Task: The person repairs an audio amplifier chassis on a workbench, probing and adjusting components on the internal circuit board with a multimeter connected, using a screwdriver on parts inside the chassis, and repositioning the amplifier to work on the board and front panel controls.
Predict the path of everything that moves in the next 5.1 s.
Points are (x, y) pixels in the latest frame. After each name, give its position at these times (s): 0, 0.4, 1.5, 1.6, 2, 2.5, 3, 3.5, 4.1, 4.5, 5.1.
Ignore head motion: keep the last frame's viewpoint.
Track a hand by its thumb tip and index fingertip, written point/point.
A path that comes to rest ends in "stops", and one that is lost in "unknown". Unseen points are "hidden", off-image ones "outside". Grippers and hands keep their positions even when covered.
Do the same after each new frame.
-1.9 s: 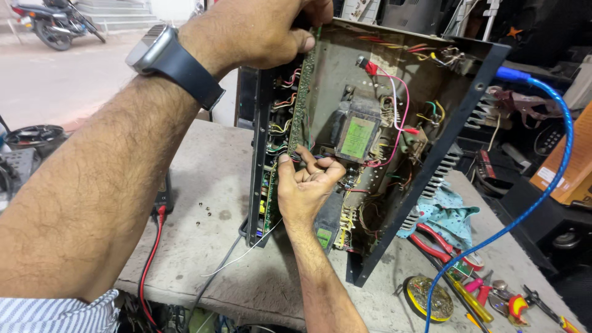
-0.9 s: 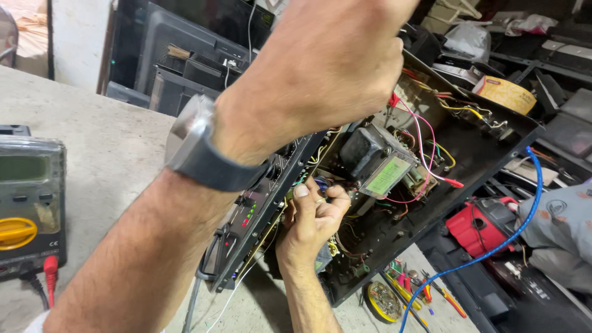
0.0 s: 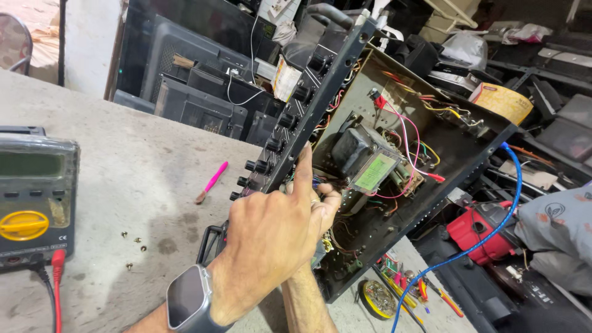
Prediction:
long green circuit board: (342, 98) (342, 98) (346, 109) (346, 109) (347, 106) (351, 105) (360, 100) (370, 95) (377, 89) (373, 87) (373, 86)
left hand: (320, 212)/(299, 144) (343, 200)/(300, 146) (337, 229)/(298, 144) (338, 229)/(298, 144) (334, 224)/(297, 143) (331, 224)/(299, 136) (331, 223)/(300, 133) (325, 227)/(304, 136) (325, 229)/(306, 134) (324, 230)/(311, 137) (327, 224)/(301, 134)
right hand: (301, 194)/(305, 188) (341, 192)/(353, 186) (318, 138)/(319, 111) (318, 138)/(318, 104) (327, 128)/(333, 108) (327, 128)/(324, 119) (330, 97)/(328, 89) (334, 119)/(332, 97) (340, 106)/(346, 95) (344, 100)/(342, 87) (340, 107)/(338, 97)

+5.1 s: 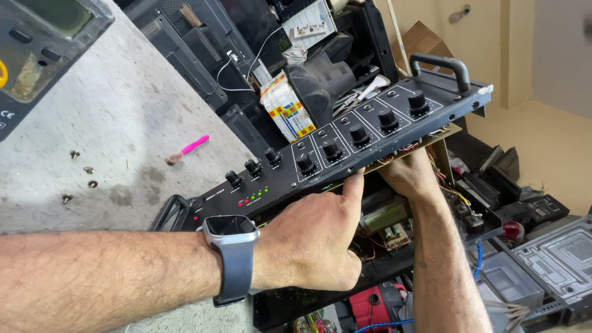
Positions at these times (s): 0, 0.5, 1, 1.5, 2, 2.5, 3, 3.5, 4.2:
long green circuit board: (408, 151) (407, 152) (408, 153) (409, 154) (406, 155) (404, 156) (336, 131) (357, 147) (353, 141)
left hand: (340, 255)/(345, 158) (339, 260)/(343, 162) (340, 259)/(347, 160) (338, 261)/(346, 164) (332, 302)/(364, 197) (335, 281)/(333, 181) (384, 241)/(403, 230) (427, 149)/(436, 127) (420, 136)/(432, 127)
right hand: (365, 151)/(366, 142) (359, 152)/(362, 140) (361, 149)/(366, 138) (368, 160)/(375, 140) (369, 161)/(373, 144) (365, 164)/(365, 153) (342, 152)/(339, 139) (336, 148)/(335, 134) (332, 157)/(329, 138)

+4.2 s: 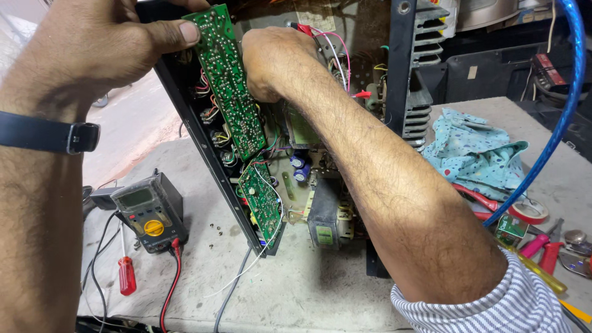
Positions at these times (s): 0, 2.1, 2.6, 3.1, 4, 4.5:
thin white wire: (270, 240) (277, 229) (272, 226) (269, 140) (257, 114) (253, 109)
right hand: (284, 87)/(276, 75) (233, 299)/(229, 276) (214, 297)/(216, 276) (260, 164)/(268, 136) (254, 122)/(258, 116) (252, 116)/(252, 106)

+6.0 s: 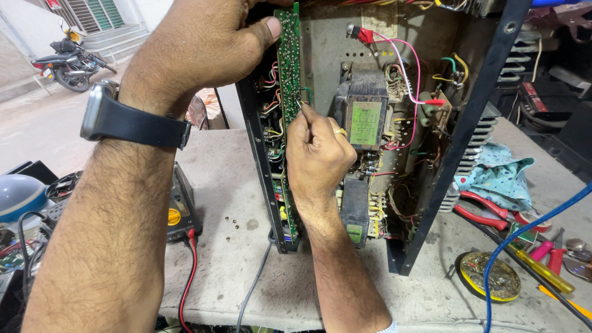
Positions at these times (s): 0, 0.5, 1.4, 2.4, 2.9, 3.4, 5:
thin white wire: (301, 105) (299, 105) (299, 103) (298, 104) (299, 101) (298, 100) (308, 219)
left hand: (278, 27)/(279, 3) (274, 27)/(270, 9) (273, 25)/(267, 10) (274, 27)/(270, 9) (275, 27)/(289, 0) (276, 27)/(291, 0) (270, 30)/(258, 18)
right hand: (304, 113)/(306, 103) (303, 113)/(306, 103) (302, 112)/(305, 104) (302, 113)/(306, 103) (300, 111)/(306, 101) (301, 111)/(305, 101) (336, 267)/(342, 245)

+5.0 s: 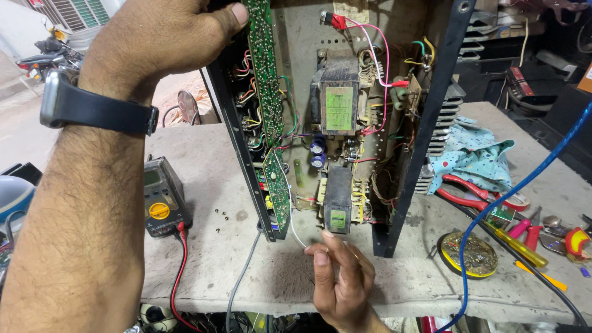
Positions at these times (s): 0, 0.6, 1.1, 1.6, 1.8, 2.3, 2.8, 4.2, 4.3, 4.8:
thin white wire: (290, 205) (295, 209) (298, 210) (303, 205) (304, 202) (303, 201) (304, 200) (307, 203) (310, 200) (305, 205)
long green circuit board: (265, 72) (265, 69) (271, 102) (277, 136) stops
right hand: (319, 250)/(324, 228) (311, 260)/(321, 245) (292, 270)/(293, 260) (288, 281)/(279, 272) (286, 282)/(273, 270) (285, 281)/(278, 270) (279, 280)/(279, 266) (306, 280)/(309, 274) (303, 286)/(304, 280) (291, 304)/(294, 295)

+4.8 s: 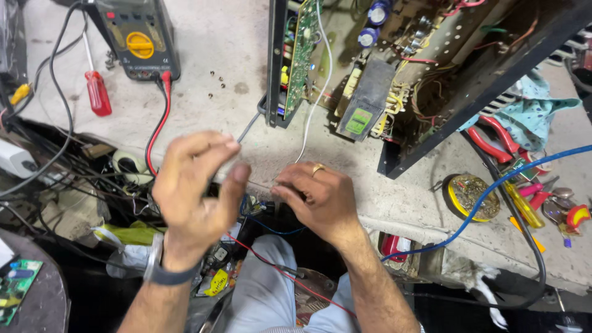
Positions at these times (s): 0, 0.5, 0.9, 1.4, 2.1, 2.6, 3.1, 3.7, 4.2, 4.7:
thin white wire: (323, 91) (328, 86) (330, 85) (330, 80) (299, 88) (301, 82) (306, 81) (287, 101) stops
left hand: (244, 161)/(234, 146) outside (377, 318)/(379, 309) (441, 297)/(437, 290) outside outside/(241, 10) (246, 0)/(254, 23) (243, 4)/(252, 28) stops
right hand: (277, 189)/(283, 181) (273, 189)/(280, 179) (273, 189)/(281, 178) (274, 184)/(281, 173) (307, 162)/(311, 153) (331, 161)/(332, 157) (331, 163)/(333, 160) (331, 177)/(326, 185) (331, 171)/(324, 183) (324, 168)/(322, 183)

